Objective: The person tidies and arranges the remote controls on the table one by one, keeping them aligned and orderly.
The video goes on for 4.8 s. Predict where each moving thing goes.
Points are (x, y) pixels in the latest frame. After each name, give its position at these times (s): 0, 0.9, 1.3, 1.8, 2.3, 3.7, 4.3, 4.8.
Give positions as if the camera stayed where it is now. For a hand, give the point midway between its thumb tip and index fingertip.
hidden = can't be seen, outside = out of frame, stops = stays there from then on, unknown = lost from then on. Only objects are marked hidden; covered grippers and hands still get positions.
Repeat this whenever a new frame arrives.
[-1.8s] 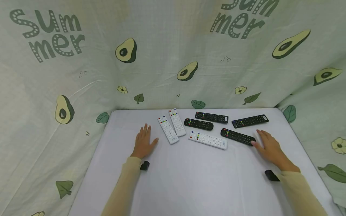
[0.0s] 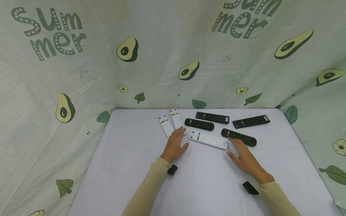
white remote control: (209, 140) (209, 140) (209, 141) (210, 143) (206, 150) (183, 172) (174, 177) (168, 176)
left hand: (188, 137) (196, 142) (197, 142) (195, 141) (189, 140) (172, 151) (169, 151) (164, 150)
right hand: (231, 147) (228, 147) (227, 147) (228, 150) (223, 161) (193, 188) (180, 192) (171, 191)

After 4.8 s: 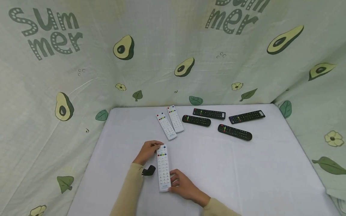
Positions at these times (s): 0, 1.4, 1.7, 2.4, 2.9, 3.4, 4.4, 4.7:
white remote control: (163, 168) (152, 168) (151, 168) (148, 165) stops
left hand: (161, 147) (153, 148) (152, 148) (153, 145) (167, 141) (188, 141) (210, 135) (214, 134)
right hand: (169, 185) (155, 184) (155, 183) (165, 179) (206, 159) (233, 148) (258, 141) (258, 139)

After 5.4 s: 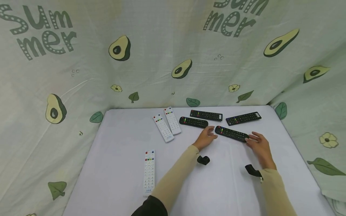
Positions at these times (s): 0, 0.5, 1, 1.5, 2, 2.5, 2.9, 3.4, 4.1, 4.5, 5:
black rounded remote control: (232, 134) (232, 136) (225, 142) (214, 146) (203, 153) (192, 161) (184, 165) (176, 167) (168, 168) (166, 169) (165, 170)
left hand: (218, 132) (220, 133) (212, 135) (202, 137) (192, 141) (184, 145) (179, 148) (174, 150) (168, 151) stops
right hand: (253, 137) (251, 139) (242, 147) (229, 154) (216, 162) (202, 172) (193, 177) (183, 181) (173, 181) (170, 181) (170, 182)

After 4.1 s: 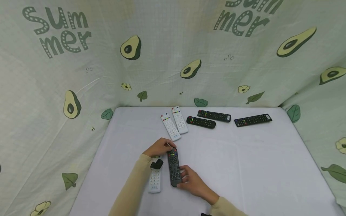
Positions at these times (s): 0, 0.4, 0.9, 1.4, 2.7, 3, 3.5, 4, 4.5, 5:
left hand: (174, 149) (173, 150) (172, 151) (172, 147) (159, 119) (160, 117) (163, 115) (163, 116) (161, 118) (161, 119)
right hand: (179, 180) (176, 180) (176, 180) (178, 177) (184, 146) (182, 142) (179, 140) (178, 140) (179, 140) (182, 141)

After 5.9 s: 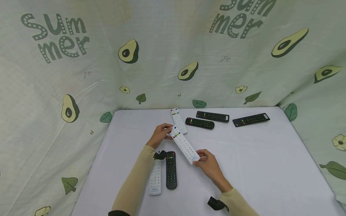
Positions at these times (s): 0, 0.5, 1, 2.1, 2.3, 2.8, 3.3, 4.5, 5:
white remote control: (184, 145) (188, 152) (190, 159) (190, 169) (190, 170) (190, 171) (190, 173) (191, 175) (191, 175)
left hand: (174, 128) (182, 133) (186, 138) (189, 148) (189, 149) (188, 150) (189, 152) (189, 153) (184, 143)
right hand: (196, 160) (197, 170) (197, 177) (198, 188) (197, 189) (197, 189) (198, 189) (199, 190) (202, 173)

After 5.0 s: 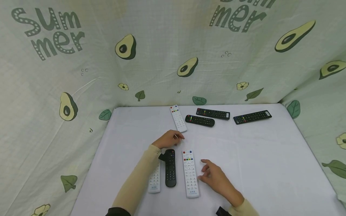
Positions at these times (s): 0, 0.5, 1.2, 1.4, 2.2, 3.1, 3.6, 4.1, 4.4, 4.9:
left hand: (183, 141) (175, 132) (168, 121) (168, 120) (169, 117) (167, 114) (169, 113) stops
right hand: (201, 172) (199, 151) (189, 134) (188, 131) (185, 128) (185, 129) (186, 131) (186, 132) (185, 132) (190, 135)

